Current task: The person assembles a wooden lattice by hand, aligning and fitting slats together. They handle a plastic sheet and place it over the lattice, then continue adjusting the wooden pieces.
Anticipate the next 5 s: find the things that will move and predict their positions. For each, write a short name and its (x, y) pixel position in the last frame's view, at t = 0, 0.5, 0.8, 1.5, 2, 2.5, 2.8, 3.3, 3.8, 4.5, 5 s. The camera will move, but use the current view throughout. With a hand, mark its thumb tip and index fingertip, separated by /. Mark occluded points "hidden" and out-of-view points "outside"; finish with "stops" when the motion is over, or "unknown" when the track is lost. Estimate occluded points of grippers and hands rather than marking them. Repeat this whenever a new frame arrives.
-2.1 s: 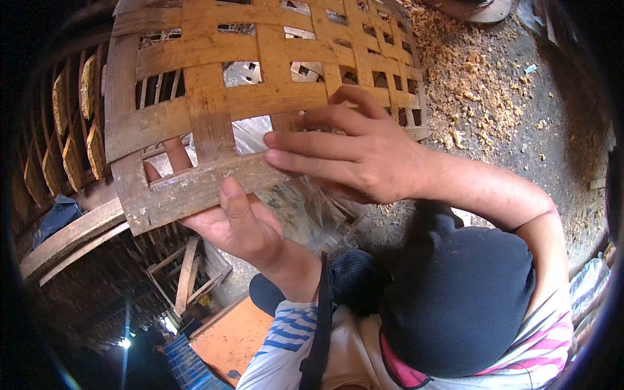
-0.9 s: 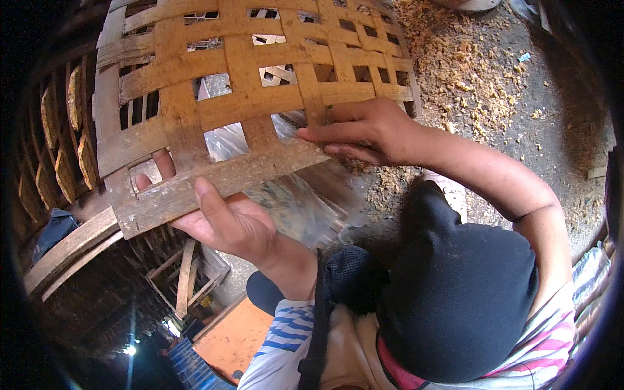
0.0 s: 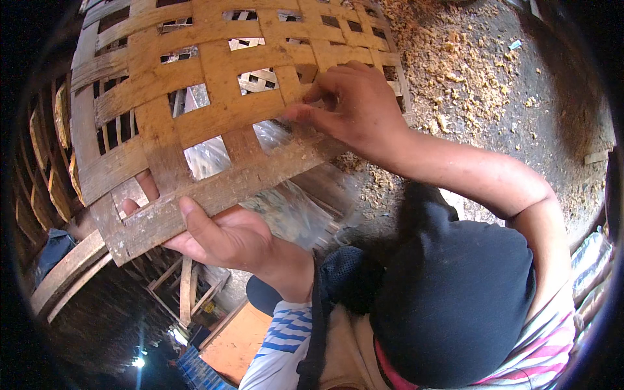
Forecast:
left hand: (183, 194)/(124, 200) (187, 197)/(114, 209) (190, 199)/(120, 210) (188, 198)/(123, 201) (187, 195)/(130, 206) (188, 188)/(134, 195) (188, 189)/(130, 200) (187, 192)/(132, 198) (186, 198)/(128, 204) (191, 196)/(119, 212) (196, 190)/(121, 207)
right hand: (298, 117)/(318, 96) (340, 109)/(344, 93) (344, 139)/(330, 128) (377, 129)/(395, 114) (353, 118)/(358, 115) (338, 127)/(354, 118) (344, 123)/(347, 123) (365, 114)/(367, 91) (363, 168)/(353, 115) (364, 124)/(370, 127) (387, 106)/(394, 116)

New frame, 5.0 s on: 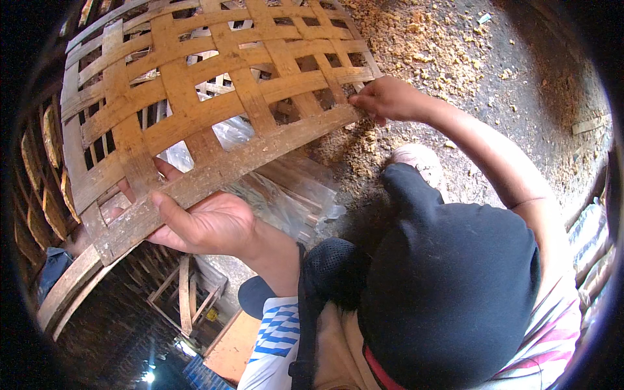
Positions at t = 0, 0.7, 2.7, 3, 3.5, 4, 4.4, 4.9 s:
woven wooden lattice panel: (215, 66) (213, 64) (229, 77) (243, 89) (274, 72) (285, 70) (266, 81) (266, 81)
left hand: (156, 185)/(100, 209) (153, 184)/(101, 212) (125, 209)/(119, 200) (123, 253)/(109, 229) (172, 137)/(170, 133) (194, 116)/(200, 109) outside outside
right hand: (349, 93)/(359, 103) (329, 104)/(330, 106) (357, 64)/(350, 37) outside (365, 66)/(365, 65) (377, 83)/(376, 79) (353, 198)/(330, 175) (273, 310)/(307, 298)

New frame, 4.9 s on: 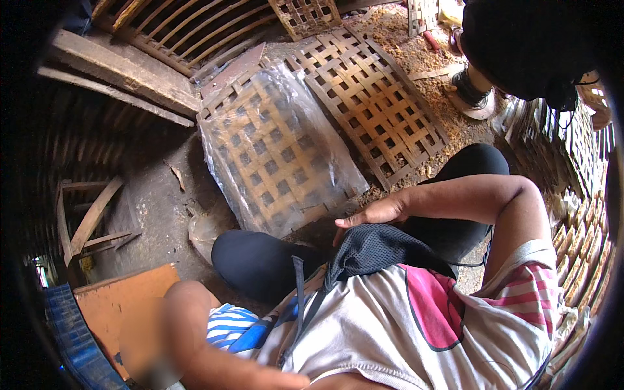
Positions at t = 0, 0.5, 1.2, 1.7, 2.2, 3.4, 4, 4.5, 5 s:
woven wooden lattice panel: (369, 99) (369, 99) (369, 99) (369, 99) (368, 101) (407, 61) (414, 88) (430, 90) (432, 91)
left hand: outside outside (288, 283)/(304, 270) (370, 220)/(399, 225) (376, 183)/(406, 180) (345, 62)/(293, 46) (388, 135)/(382, 121) (430, 126)/(423, 113) (441, 126)/(435, 125)
right hand: (334, 224)/(336, 242) (372, 231)/(368, 240) (457, 328)/(453, 328) (465, 185)/(469, 188) (409, 106)/(413, 93) (473, 74)/(469, 71) (449, 80)/(443, 76) (465, 27)/(459, 22) (462, 39)/(464, 27)

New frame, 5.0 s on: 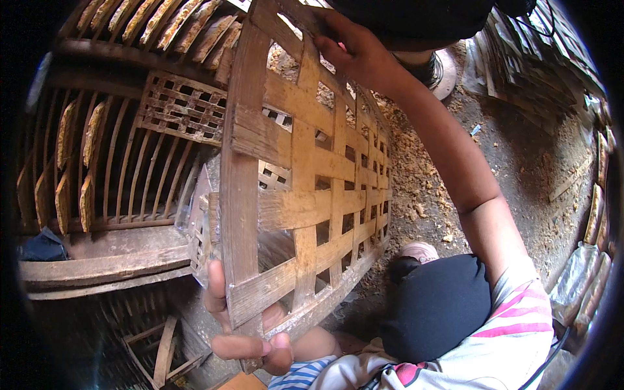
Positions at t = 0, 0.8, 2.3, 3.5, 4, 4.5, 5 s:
woven wooden lattice panel: (324, 175) (330, 173) (324, 173) (316, 171) (306, 178) (308, 179) (301, 183)
left hand: (276, 336)/(262, 345) (275, 341)/(261, 349) (207, 294)/(282, 334) (256, 324)/(225, 325) (246, 329)/(222, 340) (193, 289)/(258, 339) (174, 279)/(212, 313)
right hand: (311, 45)/(302, 22) (327, 49)/(315, 24) (342, 67)/(335, 44) (354, 108)/(354, 89) (347, 98)/(345, 75) (358, 108)/(347, 81) (354, 110)/(338, 78)

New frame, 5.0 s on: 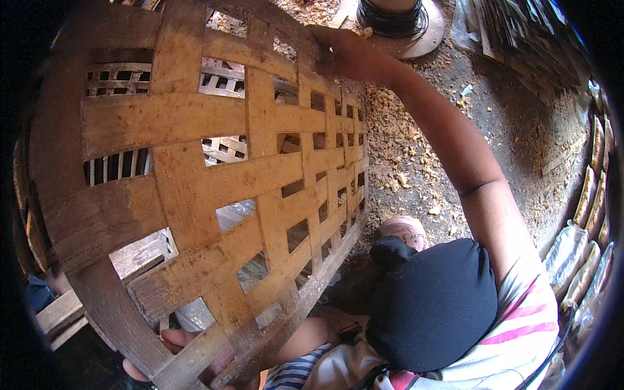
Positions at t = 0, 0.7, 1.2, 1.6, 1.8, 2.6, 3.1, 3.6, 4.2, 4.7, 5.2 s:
woven wooden lattice panel: (255, 174) (259, 173) (264, 174) (278, 171) (269, 174) (254, 172) (242, 170) stops
left hand: (136, 366)/outside (142, 357)/(134, 370) (156, 347)/(179, 386) (162, 363)/(191, 388) (172, 341)/outside (209, 383)/outside (181, 350)/(160, 369) (179, 347)/(161, 368) (173, 348)/(153, 364) (174, 343)/(153, 358) (171, 340)/(150, 354)
right hand: (317, 68)/(295, 29) (309, 66)/(302, 32) (315, 52)/(296, 28) (331, 65)/(322, 60) (328, 44)/(321, 42) (328, 75)/(323, 54) (341, 88)/(330, 64) (340, 88)/(334, 67) (355, 96)/(353, 93) (358, 97)/(344, 95) (353, 86)/(338, 83)

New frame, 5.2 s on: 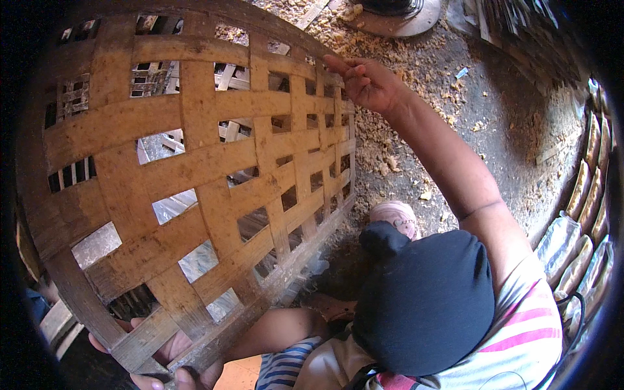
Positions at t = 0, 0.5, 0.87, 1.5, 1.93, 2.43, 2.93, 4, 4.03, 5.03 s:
woven wooden lattice panel: (215, 158) (218, 160) (220, 158) (220, 157) (216, 154) (219, 157) (217, 157) (220, 166) (221, 163) (221, 192)
left hand: (156, 347)/(138, 363) (159, 342)/(140, 357) (160, 338)/(139, 351) (163, 335)/(142, 348) (165, 338)/(143, 350) (169, 339)/(146, 349) (167, 336)/(143, 346) (145, 340)/(120, 343) (143, 340)/(118, 342) (151, 355)/(119, 361)
right hand: (341, 64)/(324, 60) (332, 61)/(321, 58) (332, 58)/(323, 58) (376, 51)/(383, 37) (336, 60)/(317, 32) (326, 48)/(324, 32) (318, 57)/(307, 31) (332, 75)/(335, 48) (337, 86)/(339, 59) (339, 206)/(338, 201)

